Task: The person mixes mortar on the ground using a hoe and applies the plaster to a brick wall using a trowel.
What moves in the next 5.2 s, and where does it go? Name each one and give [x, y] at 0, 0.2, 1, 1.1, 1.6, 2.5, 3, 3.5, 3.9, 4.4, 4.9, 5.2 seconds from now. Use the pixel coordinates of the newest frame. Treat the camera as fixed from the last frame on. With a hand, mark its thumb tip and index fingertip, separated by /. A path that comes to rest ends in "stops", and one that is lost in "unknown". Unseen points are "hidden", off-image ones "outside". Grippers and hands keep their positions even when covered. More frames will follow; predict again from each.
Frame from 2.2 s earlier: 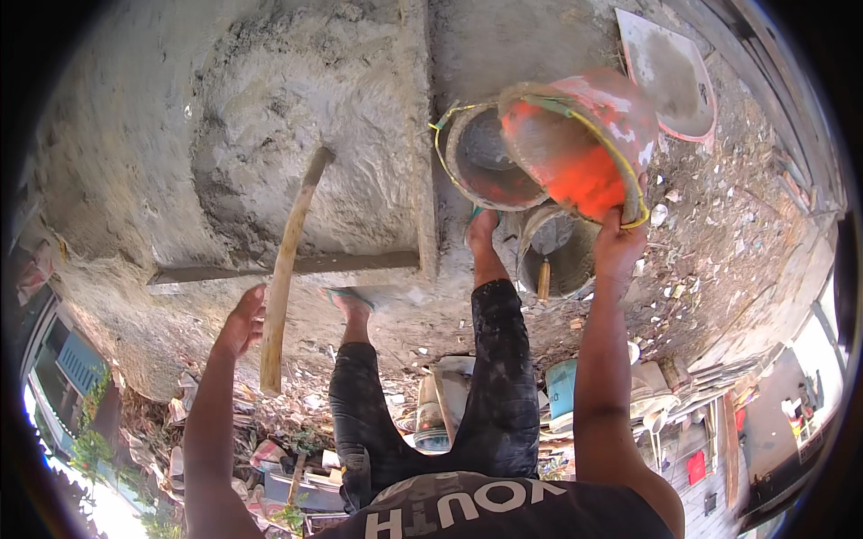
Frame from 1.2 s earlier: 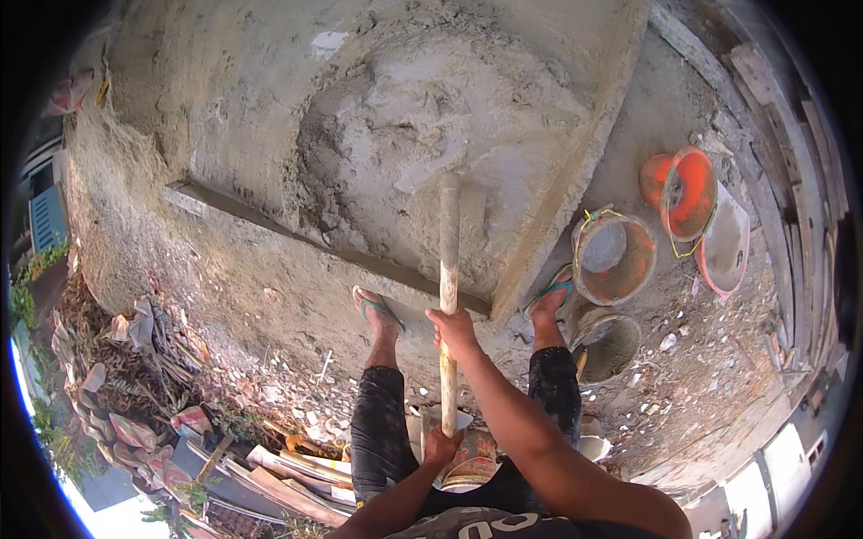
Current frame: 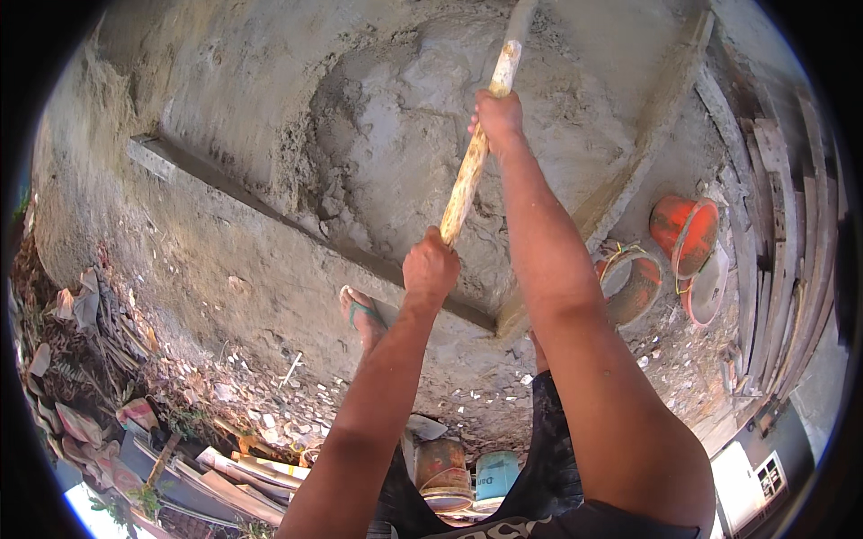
wooden-handled hoe: [491, 115] [481, 160] [450, 138] [438, 147] [499, 312] [473, 312] [523, 271] [523, 269] [471, 316] [589, 375] [635, 396] [604, 354]
left hand: [444, 261]/[437, 257] [453, 288]/[448, 284] [428, 308]/[419, 304] [439, 293]/[432, 290] [494, 446]/[484, 441] [524, 448]/[519, 446] [531, 411]/[521, 416] [518, 430]/[506, 438] [494, 442]/[485, 450] [648, 480]/[628, 480] [547, 524]/[535, 503] [483, 432]/[480, 415]
right hand: [472, 105]/[476, 111] [471, 140]/[476, 147] [422, 154]/[427, 155] [424, 143]/[429, 148] [486, 316]/[497, 311] [468, 329]/[485, 312] [506, 275]/[526, 261] [507, 290]/[528, 282] [462, 318]/[482, 302] [565, 332]/[566, 341] [633, 390]/[629, 391] [581, 350]/[580, 358]

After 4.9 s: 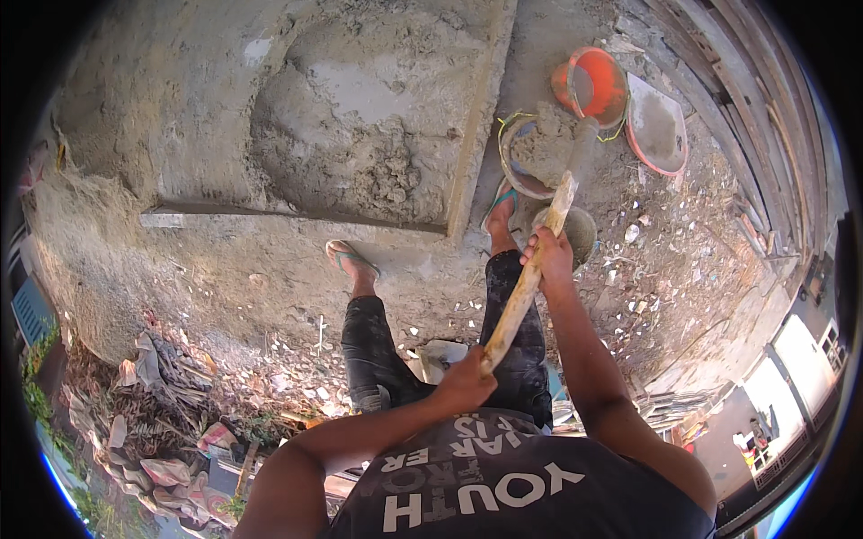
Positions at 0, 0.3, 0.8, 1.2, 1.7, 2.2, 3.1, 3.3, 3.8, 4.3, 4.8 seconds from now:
wooden-handled hoe: [550, 232] [529, 212] [391, 138] [410, 235] [510, 232] [530, 224] [430, 215] [425, 238] [540, 224] [543, 225] [444, 198]
left hand: [497, 375]/[485, 358] [445, 311]/[439, 297] [416, 249]/[409, 249] [407, 341]/[401, 339] [557, 344]/[539, 345] [434, 315]/[431, 299] [433, 314]/[428, 316] [442, 330]/[435, 336] [620, 334]/[611, 328] [464, 328]/[454, 314] [408, 328]/[395, 320]
right hand: [538, 225]/[539, 228] [501, 214]/[502, 221] [389, 129]/[395, 142] [406, 221]/[408, 233] [489, 196]/[490, 202] [508, 218]/[512, 223] [424, 205]/[440, 206] [420, 233]/[431, 239] [513, 194]/[520, 208] [521, 224]/[526, 224] [475, 246]/[487, 239]

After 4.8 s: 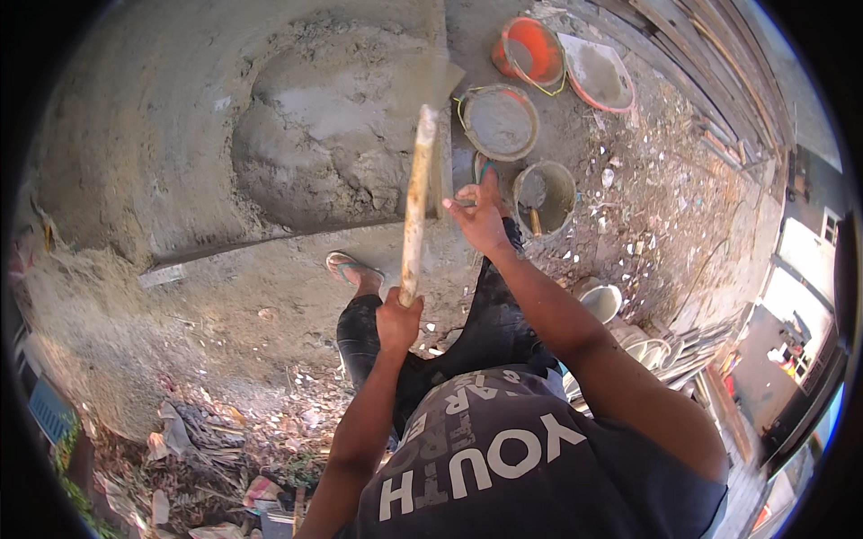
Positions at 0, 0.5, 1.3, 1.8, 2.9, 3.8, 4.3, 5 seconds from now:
wooden-handled hoe: [421, 168] [308, 150] [321, 125] [303, 132] [303, 140] [306, 136] [311, 131] [305, 140]
pointed trowel: [533, 205] [526, 203] [504, 137] [518, 127] [515, 125] [501, 135] [511, 105] [497, 138]
left hand: [420, 296]/[406, 293] [278, 189]/[272, 206] [293, 130]/[280, 154] [272, 143]/[260, 165] [273, 156]/[259, 175] [281, 148]/[268, 168] [279, 147]/[267, 165] [272, 166]/[260, 183]
right hand: [460, 201]/[469, 194] [525, 224]/[534, 226] [510, 154]/[508, 150] [520, 140]/[524, 137] [518, 137]/[521, 131] [515, 153]/[514, 144] [527, 119]/[529, 113] [511, 155]/[506, 161]

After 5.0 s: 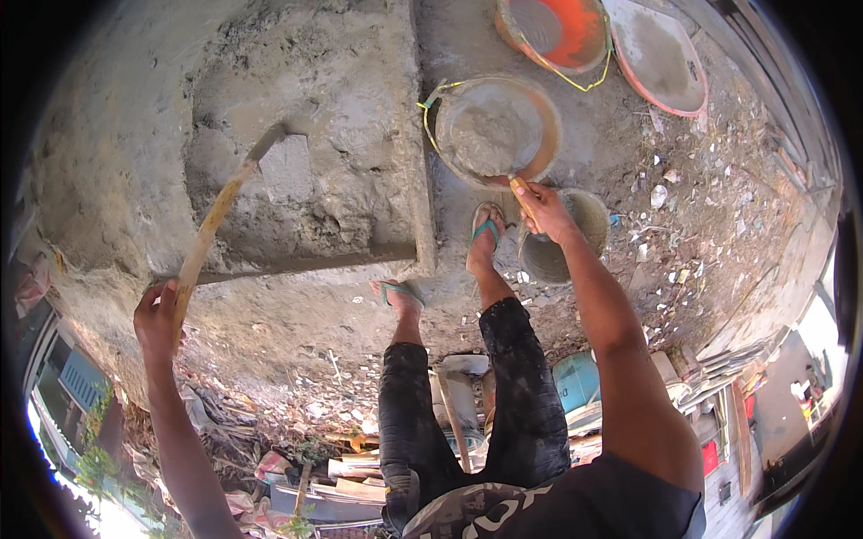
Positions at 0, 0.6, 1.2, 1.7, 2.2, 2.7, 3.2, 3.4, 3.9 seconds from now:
wooden-handled hoe: [216, 216] [219, 220] [216, 224] [213, 222] [224, 213] [212, 225] [217, 215] [205, 234] [211, 209]
pointed trowel: [502, 164] [512, 153] [502, 155] [507, 131] [519, 150] [506, 150] [501, 156] [515, 140] [510, 157]
left hand: [171, 281]/[173, 291] [178, 281]/[179, 291] [175, 281]/[176, 291] [173, 278]/[174, 287] [179, 266]/[180, 276] [174, 275]/[175, 287] [172, 271]/[175, 281] [170, 282]/[173, 290] [312, 188]/[299, 174]
right hand: [521, 192]/[517, 195] [508, 175]/[510, 179] [510, 173]/[519, 162] [527, 152]/[528, 145] [519, 170]/[526, 160] [515, 162]/[523, 158] [525, 190]/[531, 170] [542, 166]/[547, 148] [542, 190]/[540, 174]

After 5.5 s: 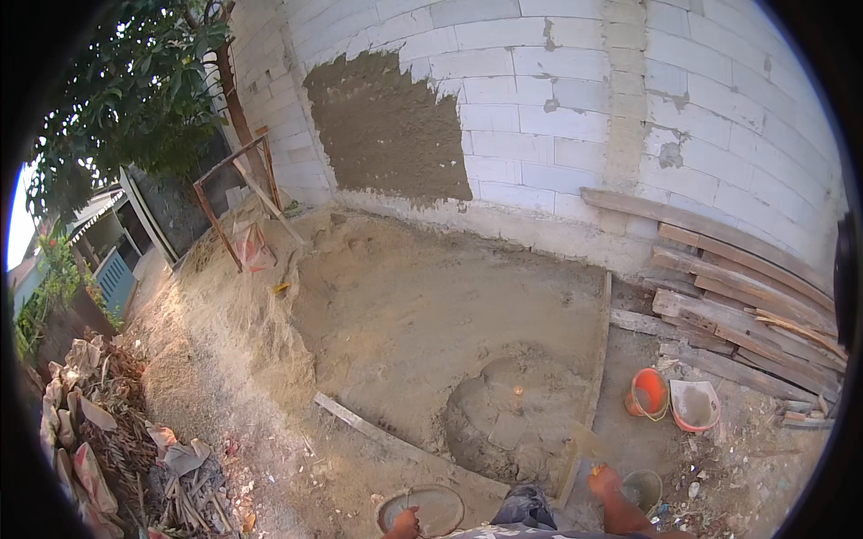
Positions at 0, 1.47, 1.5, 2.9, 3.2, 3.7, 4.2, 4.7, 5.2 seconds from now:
mortar-coated bucket with yellow handle: [421, 513] [308, 388] [310, 381] [465, 265] [474, 257] stops
pointed trowel: [591, 451] [450, 361] [449, 356] [508, 233] [496, 243] [488, 256] [484, 272] [483, 259] [487, 266]
left hand: [407, 503]/[406, 510] [279, 386]/[284, 396] [281, 378]/[285, 388] [465, 259]/[463, 268] [476, 251]/[474, 259] [449, 235]/[440, 234] [477, 229]/[471, 229] [476, 227]/[471, 228] [427, 241]/[420, 249]
right hand: [585, 481]/[596, 473] [452, 375]/[460, 377] [451, 371]/[459, 374] [511, 233]/[515, 232] [506, 242]/[506, 241] [496, 257]/[494, 256] [492, 271]/[493, 271] [493, 262]/[490, 260] [496, 263]/[497, 263]

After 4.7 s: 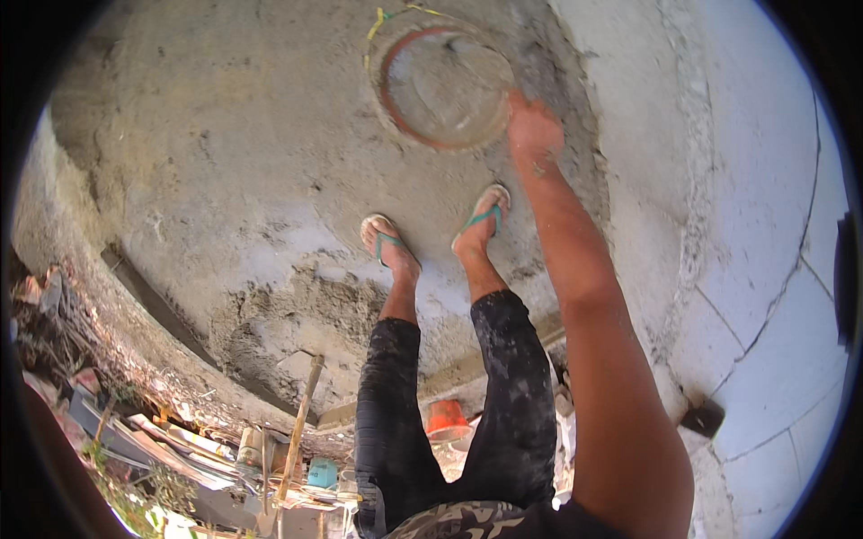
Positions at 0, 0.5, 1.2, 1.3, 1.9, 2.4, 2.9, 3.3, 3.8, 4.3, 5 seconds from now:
pointed trowel: [491, 71] [475, 111] hidden hidden [455, 102] [472, 121] hidden [501, 64] [442, 114] [469, 128] [562, 92]
left hand: [466, 246]/[451, 149] [84, 321]/[86, 251] [362, 390]/[361, 379] [378, 378]/[368, 365] [421, 365]/[394, 350] [406, 358]/[381, 345] [338, 372]/[326, 364] [409, 367]/[386, 350] [416, 371]/[384, 355] [411, 361]/[377, 344] [421, 360]/[387, 343]
right hand: [505, 114]/[506, 96] [498, 140]/[509, 126] unknown

